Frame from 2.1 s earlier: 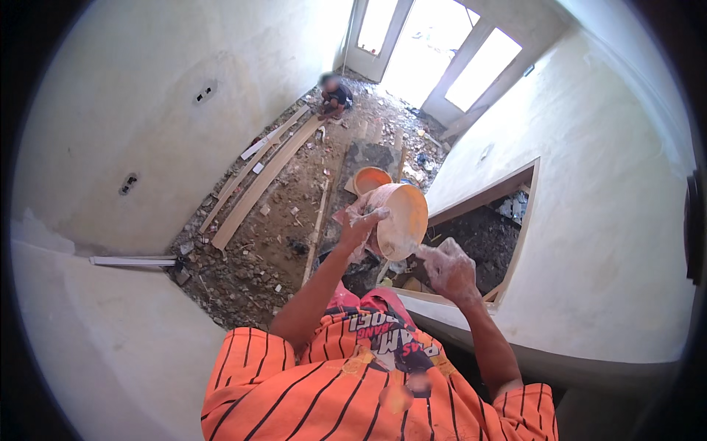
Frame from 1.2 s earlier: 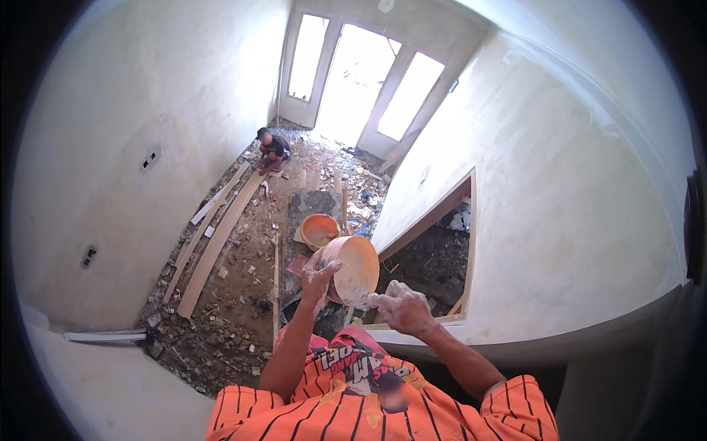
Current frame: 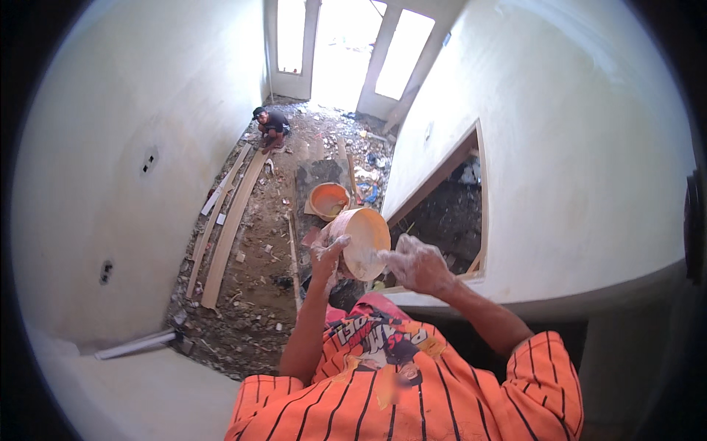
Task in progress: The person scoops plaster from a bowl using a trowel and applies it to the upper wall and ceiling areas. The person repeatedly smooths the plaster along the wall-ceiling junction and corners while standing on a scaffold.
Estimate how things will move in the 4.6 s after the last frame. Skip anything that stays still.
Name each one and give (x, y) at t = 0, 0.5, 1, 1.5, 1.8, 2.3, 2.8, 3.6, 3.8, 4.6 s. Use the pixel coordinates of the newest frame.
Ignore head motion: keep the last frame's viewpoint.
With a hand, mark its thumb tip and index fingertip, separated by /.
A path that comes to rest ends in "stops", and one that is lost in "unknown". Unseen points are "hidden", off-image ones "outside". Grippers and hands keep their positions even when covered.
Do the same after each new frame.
orange plaster bowl: (360, 243) (354, 241) (353, 242) (355, 255) (351, 246) (350, 236) (347, 234) (349, 235) (353, 239) (336, 225)
narrow metal trowel (putty knife): (381, 256) (375, 243) (376, 246) (382, 237) (391, 257) (373, 268) (378, 258) (381, 256) (390, 238) (381, 264)
left hand: (348, 239)/(343, 221) (332, 235)/(331, 218) (331, 237)/(331, 219) (335, 247)/(335, 230) (332, 240)/(331, 220) (335, 237)/(326, 217) (337, 236)/(326, 219) (330, 236)/(323, 216) (328, 233)/(330, 214) (303, 222)/(314, 213)
right hand: (394, 266)/(385, 257) (389, 256)/(381, 245) (388, 259)/(381, 249) (399, 244)/(393, 237) (400, 264)/(396, 262) (385, 269)/(386, 277) (390, 263)/(388, 257) (399, 263)/(393, 254) (405, 251)/(400, 239) (399, 286)/(388, 268)

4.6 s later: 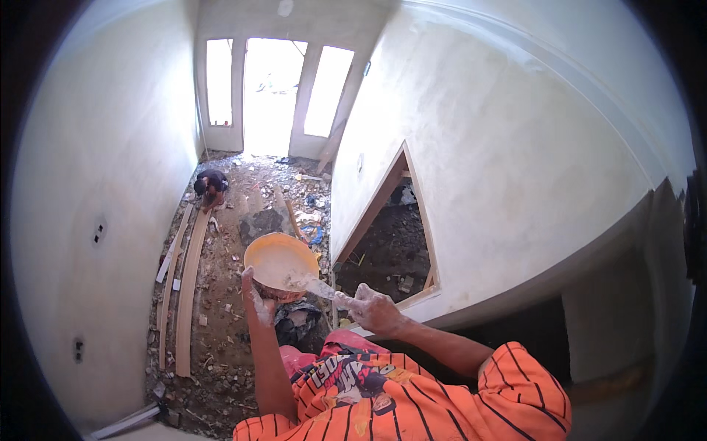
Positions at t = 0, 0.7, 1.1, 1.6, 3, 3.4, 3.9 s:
orange plaster bowl: (281, 266) (296, 265) (298, 253) (303, 247) (289, 227) (265, 194) (273, 200)
narrow metal trowel (putty knife): (330, 293) (352, 294) (380, 303) (348, 285) (339, 272) (477, 93) (503, 42)
left hand: (249, 268)/(258, 259) (257, 262)/(272, 255) (272, 265)/(275, 241) (266, 239)/(279, 231) (249, 229)/(264, 221) (230, 200)/(242, 191) (239, 207)/(250, 199)
right hand: (352, 310)/(338, 295) (375, 313)/(362, 297) (397, 324)/(387, 310) (364, 310)/(359, 290) (361, 282)/(350, 275) (475, 109)/(476, 104) (502, 46)/(498, 47)

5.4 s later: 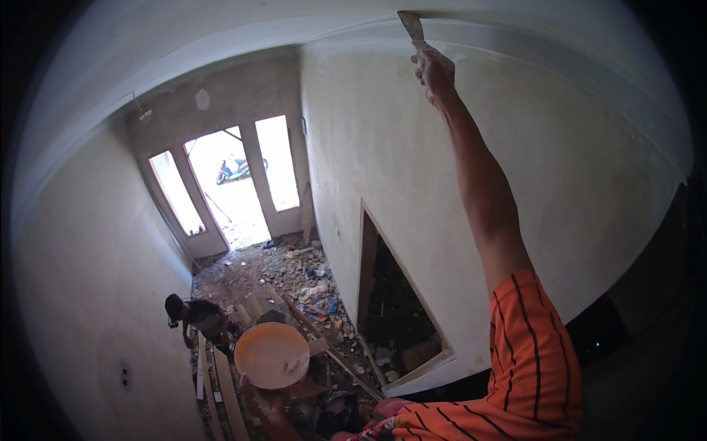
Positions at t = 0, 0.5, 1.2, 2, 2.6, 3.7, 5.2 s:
orange plaster bowl: (272, 355) (280, 355) (285, 358) (297, 361) (299, 351) (321, 353) (323, 354)
narrow metal trowel (putty knife): (418, 41) (443, 42) (524, 64) (650, 144) (362, 371) (347, 394) (332, 399)
left hand: (241, 379)/(251, 359) (251, 378)/(257, 359) (252, 376)/(265, 357) (263, 386)/(273, 362) (263, 363)/(275, 345) (278, 368)/(292, 350) (283, 366)/(295, 350)
right hand: (421, 49)/(412, 46) (452, 56)/(441, 49) (539, 84)/(523, 72) (661, 184)/(646, 154) (389, 386)/(374, 374) (342, 399)/(344, 380) (428, 260)/(419, 228)

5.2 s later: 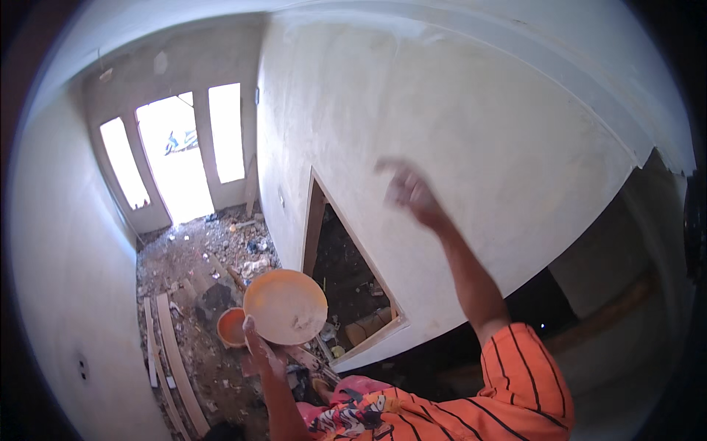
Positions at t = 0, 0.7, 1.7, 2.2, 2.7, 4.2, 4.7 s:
orange plaster bowl: (285, 308) (283, 307) (284, 305) (292, 307) (292, 291) (275, 338) (264, 286)
narrow metal trowel (putty knife): (298, 355) (295, 355) (294, 354) (294, 356) (295, 340) (289, 386) (273, 340)
left hand: (247, 321)/(256, 307) (245, 325)/(256, 307) (247, 324)/(255, 306) (248, 315)/(264, 301) (253, 297)/(268, 284) (239, 349)/(242, 326) (223, 287)/(234, 277)
right hand: (392, 203)/(384, 175) (458, 18)/(526, 15) (448, 26)/(516, 18) (534, 23)/(608, 65) (590, 64)/(661, 119) (331, 362)/(309, 344) (317, 315)/(300, 304)

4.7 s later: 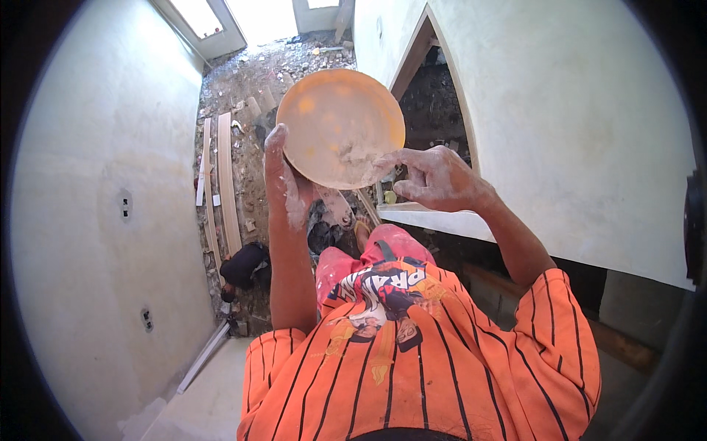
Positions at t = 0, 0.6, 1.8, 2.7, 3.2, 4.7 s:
orange plaster bowl: (340, 129) (346, 127) (352, 130) stops
narrow metal trowel (putty knife): (334, 205) (341, 200) (341, 190) (340, 192) (344, 190) (348, 183)
left hand: (277, 125)/(299, 111) (281, 125)/(306, 108) (291, 128)/(321, 116) (303, 140)/(322, 122) (304, 129)/(328, 119) (310, 128)/(329, 120)
right hand: (402, 186)/(384, 164) (409, 183)/(401, 165) unknown

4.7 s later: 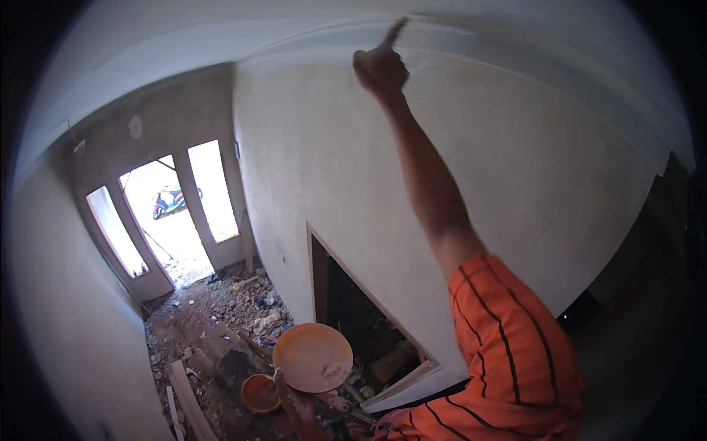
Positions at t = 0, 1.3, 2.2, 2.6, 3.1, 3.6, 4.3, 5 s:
orange plaster bowl: (313, 358) (303, 364) (297, 358) (286, 339) (293, 347) (312, 346) (312, 347) (320, 341)
narrow metal trowel (putty knife): (331, 401) (320, 411) (310, 411) (298, 388) (307, 392) (325, 392) stops
left hand: (278, 373)/(288, 359) (261, 383)/(270, 367) (252, 368)/(258, 358) (248, 350)/(258, 340) (256, 360)/(263, 348) (273, 362)/(283, 347) (277, 361)/(287, 349) (281, 353)/(294, 338)
right hand: (371, 56)/(420, 28) (333, 256)/(310, 230) (362, 377)/(339, 370) (334, 295)/(321, 281) (371, 57)/(374, 25) (418, 31)/(387, 5) (422, 24)/(404, 13) (460, 16)/outside

